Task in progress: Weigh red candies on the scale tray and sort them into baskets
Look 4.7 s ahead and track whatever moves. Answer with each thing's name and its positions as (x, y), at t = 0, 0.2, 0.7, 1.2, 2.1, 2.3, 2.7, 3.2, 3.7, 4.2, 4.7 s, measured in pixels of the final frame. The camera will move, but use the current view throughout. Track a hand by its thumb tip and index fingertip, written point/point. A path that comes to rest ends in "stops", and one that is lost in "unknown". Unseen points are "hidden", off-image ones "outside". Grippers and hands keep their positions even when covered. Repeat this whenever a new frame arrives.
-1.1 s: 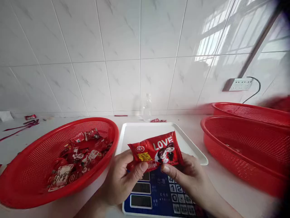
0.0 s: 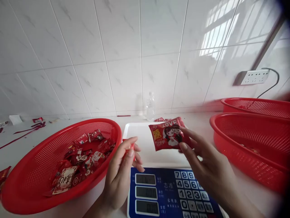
small orange-red candy: (132, 149) (140, 154) (159, 159) (163, 155) (169, 146) stops
left hand: (131, 148)/(137, 139) (142, 157)/(138, 139) (155, 168)/(156, 155) (147, 163)/(145, 146) (148, 161)/(149, 146) (144, 161)/(146, 147) (94, 162)/(99, 153) (94, 154)/(96, 147) (90, 171)/(96, 148) (93, 161)/(92, 158) (93, 149)/(92, 148)
right hand: (180, 143)/(177, 129) (175, 146)/(172, 132) (167, 162)/(164, 165) (163, 155)/(159, 151) (167, 153)/(164, 143) (164, 157)/(158, 146) (161, 164)/(155, 152) (161, 164)/(155, 153) (162, 163)/(155, 153) stops

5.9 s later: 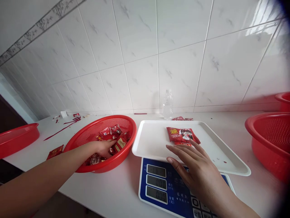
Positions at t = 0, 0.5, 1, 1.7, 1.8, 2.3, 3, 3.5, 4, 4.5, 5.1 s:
dark red candy with white heart label: hidden hidden (106, 137) (142, 118) (156, 136) (176, 145) (178, 141) (166, 146) stops
dark red candy with white lettering: hidden hidden hidden (130, 114) (140, 118) (160, 137) (157, 138) stops
small red and white candy: hidden hidden hidden hidden hidden hidden hidden hidden hidden (114, 146) (145, 130)
right hand: (171, 157)/(166, 148) (171, 154)/(165, 148) (173, 155)/(167, 148) (175, 154)/(168, 146) (182, 147)/(175, 142) (190, 142)/(186, 143) (196, 139)/(190, 139) (196, 139)/(189, 139) (190, 143)/(186, 140) (189, 144)/(185, 140) (192, 142)/(186, 140)

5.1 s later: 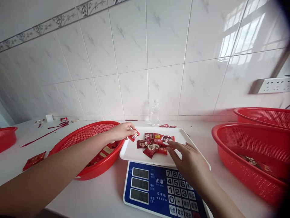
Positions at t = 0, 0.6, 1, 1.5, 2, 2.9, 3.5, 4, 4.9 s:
small red and white candy: (133, 135) (144, 139) (151, 142) stops
left hand: (137, 131)/(137, 132) (172, 150)/(166, 136) (155, 127)/(153, 119) (126, 156)/(130, 142) (123, 150)/(127, 140) stops
right hand: (170, 145)/(167, 144) (171, 146)/(166, 143) (171, 145)/(167, 142) (165, 150)/(159, 149) (145, 150)/(142, 144) (154, 136)/(154, 136) (182, 142)/(180, 137) (244, 167)/(227, 154) (252, 170)/(230, 151)

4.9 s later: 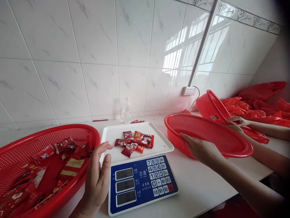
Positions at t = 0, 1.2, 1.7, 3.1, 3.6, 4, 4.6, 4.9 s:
large red LOVE snack packet: (144, 139) (143, 138) hidden (157, 142) (143, 148) stops
small orange-red candy: (140, 148) hidden hidden (147, 142) (133, 139) stops
right hand: (191, 142)/(180, 133) (118, 156)/(112, 149) (132, 137)/(128, 133) (155, 141)/(151, 136) (149, 140)/(143, 134) (141, 132)/(138, 129) (150, 136)/(150, 132) (155, 145)/(148, 137)

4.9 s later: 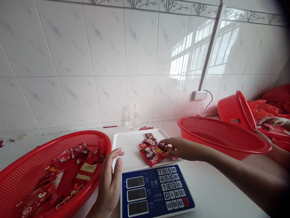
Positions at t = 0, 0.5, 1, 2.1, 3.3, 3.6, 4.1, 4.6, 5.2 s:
large red LOVE snack packet: (153, 156) (153, 156) (153, 156) (135, 159) (135, 161) (135, 161) (135, 162) (136, 161) (137, 161)
small orange-red candy: (143, 146) (143, 146) (143, 146) (129, 147) stops
left hand: (118, 158)/(121, 152) (119, 158)/(121, 152) (119, 159)/(121, 152) (120, 158)/(122, 151) (131, 163)/(132, 158) (131, 162)/(132, 159) (131, 162)/(133, 159) (132, 166)/(135, 162) (133, 167)/(135, 164)
right hand: (166, 153)/(158, 144) (153, 139)/(150, 135) (150, 143)/(148, 139) (134, 153)/(131, 148) (157, 159)/(152, 154) (149, 156)/(145, 151) (149, 158)/(146, 154) (156, 165)/(155, 160) (180, 189)/(180, 169)

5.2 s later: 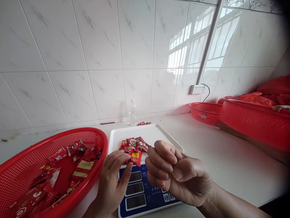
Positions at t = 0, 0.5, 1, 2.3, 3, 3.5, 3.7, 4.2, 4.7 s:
large red LOVE snack packet: (134, 157) (134, 157) (129, 155) (131, 154) (134, 157) (125, 147) (128, 154) (132, 153) (132, 152)
left hand: (129, 163)/(131, 160) (129, 162)/(131, 160) (128, 160)/(131, 159) (130, 162)/(133, 160) (130, 161)/(133, 160) (123, 157)/(127, 156) (123, 157)/(127, 157) (110, 179)/(102, 180) (101, 197)/(93, 183)
right hand: (178, 185)/(177, 164) (181, 189)/(178, 157) (177, 179)/(169, 150) (167, 154)/(167, 138) (149, 146)/(160, 134) (125, 159)/(121, 152) (127, 156)/(123, 155) (132, 148)/(127, 142) (133, 142)/(131, 137)

